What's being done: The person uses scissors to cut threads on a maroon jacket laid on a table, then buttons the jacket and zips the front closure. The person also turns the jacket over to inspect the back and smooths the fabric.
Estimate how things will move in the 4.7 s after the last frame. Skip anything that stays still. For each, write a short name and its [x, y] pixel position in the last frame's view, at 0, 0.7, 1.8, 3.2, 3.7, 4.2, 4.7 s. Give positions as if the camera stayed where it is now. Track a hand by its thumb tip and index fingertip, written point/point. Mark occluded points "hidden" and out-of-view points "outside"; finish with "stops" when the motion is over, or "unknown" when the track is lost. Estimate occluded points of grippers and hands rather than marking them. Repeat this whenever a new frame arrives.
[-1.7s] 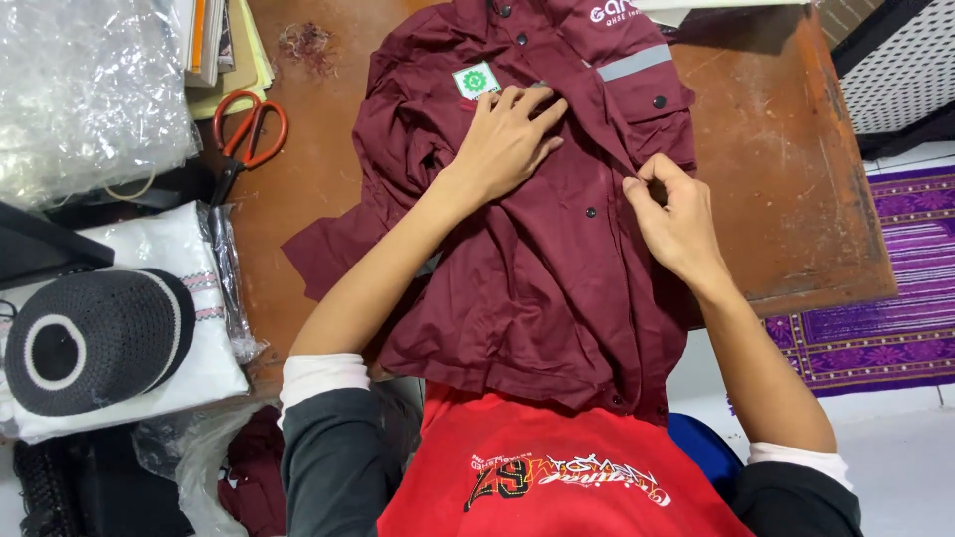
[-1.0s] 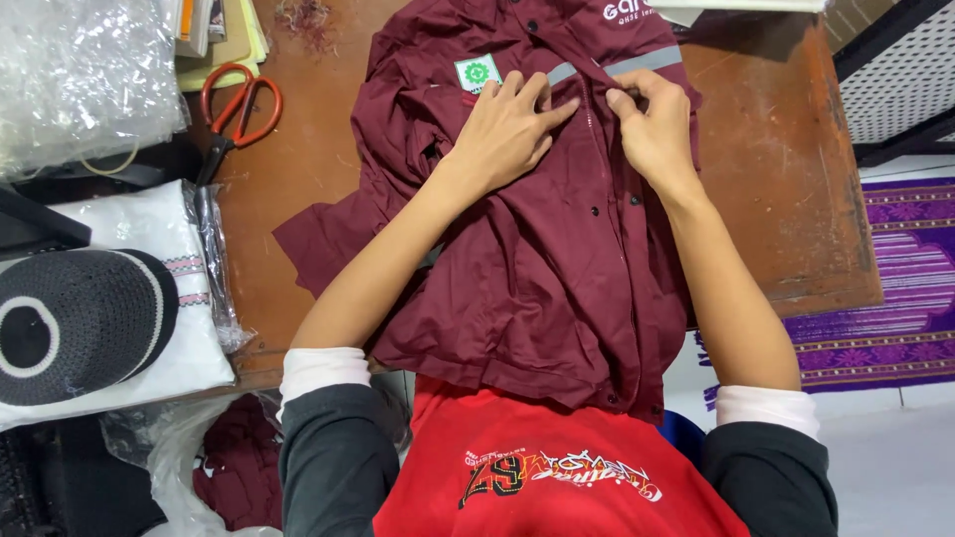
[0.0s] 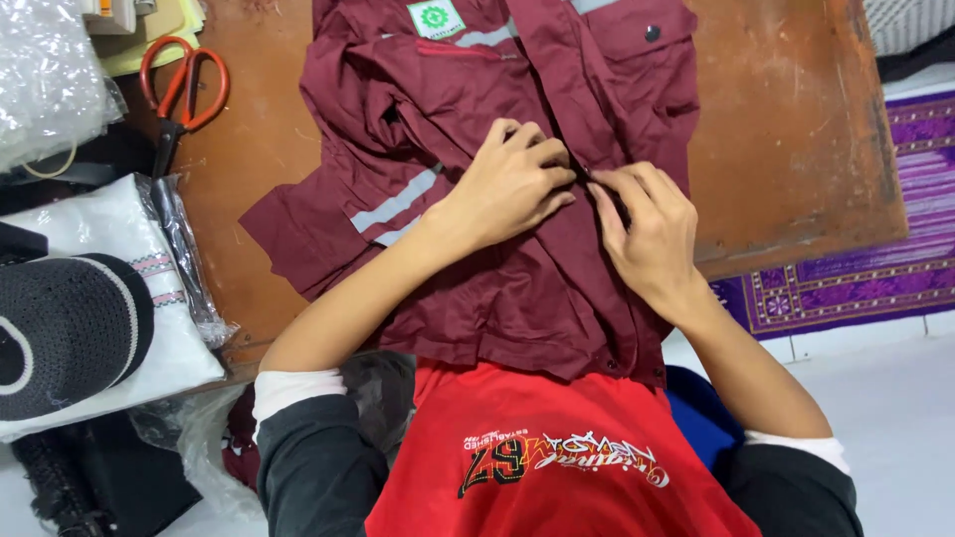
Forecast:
left hand: [568, 198]/[565, 181] [555, 195]/[572, 170] [567, 181]/[562, 157] [485, 260]/[436, 257] [498, 282]/[470, 282] [520, 285]/[496, 305] [515, 273]/[481, 309]
right hand: [593, 184]/[594, 177] [572, 192]/[574, 183] [611, 243]/[631, 262] [540, 281]/[522, 275] [519, 289]/[519, 296] [538, 274]/[521, 288] [518, 301]/[530, 253]

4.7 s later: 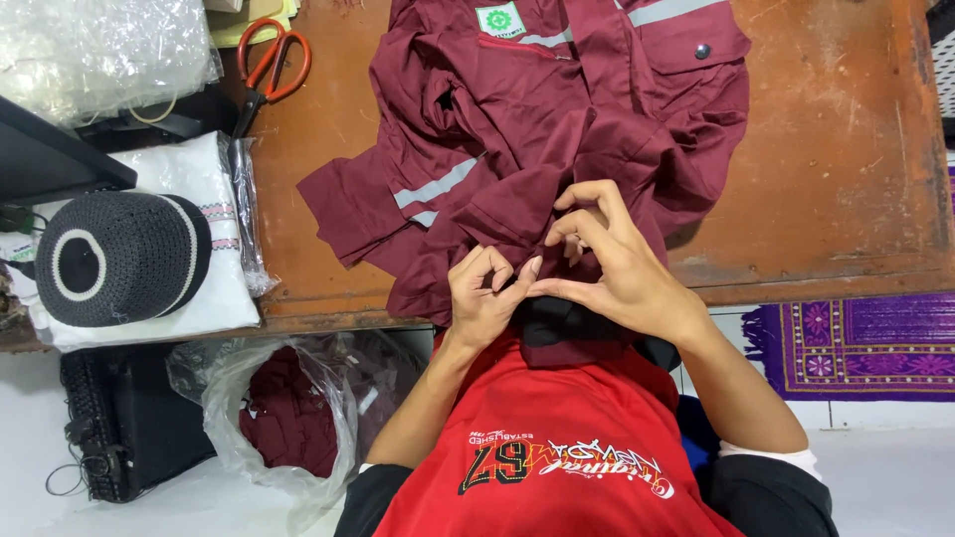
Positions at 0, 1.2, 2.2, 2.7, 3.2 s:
left hand: [536, 263]/[498, 292] [556, 255]/[550, 249] [549, 259]/[532, 273] [507, 304]/[499, 308] outside
right hand: [533, 285]/[551, 239] [560, 253]/[551, 264] [568, 265]/[542, 263] [606, 301]/[577, 344] [696, 473]/[670, 441]

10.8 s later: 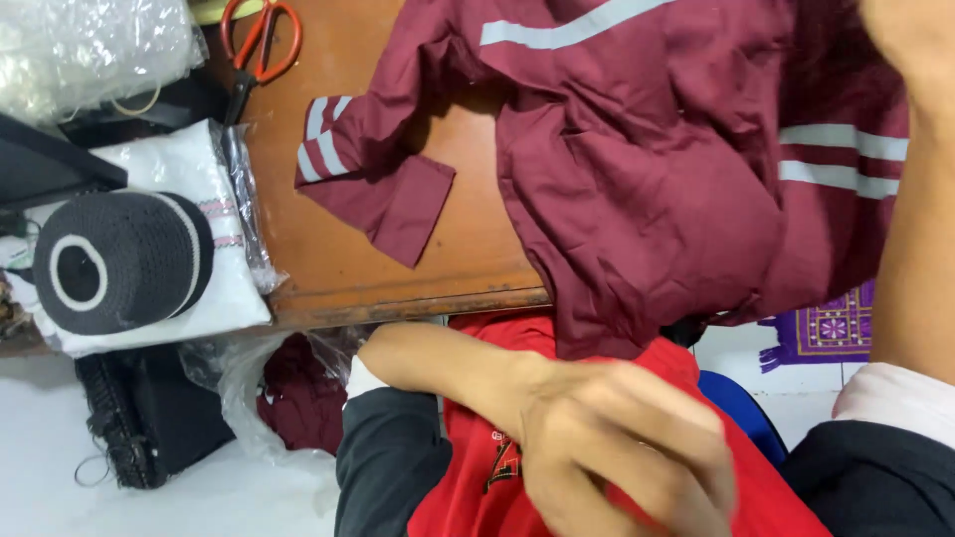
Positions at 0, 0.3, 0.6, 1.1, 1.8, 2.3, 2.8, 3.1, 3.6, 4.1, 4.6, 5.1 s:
maroon work jacket with reflective stripes: hidden [660, 126] [685, 134] [678, 125] [663, 107] [658, 105] [662, 96] [661, 102] [665, 98] [668, 89] [677, 93] [662, 105]
left hand: outside/[654, 524] [619, 531]/[663, 514] [524, 528]/outside [455, 480]/[546, 511] [481, 63]/[487, 96] outside outside [492, 83]/[492, 108] [487, 78]/[488, 90] unknown

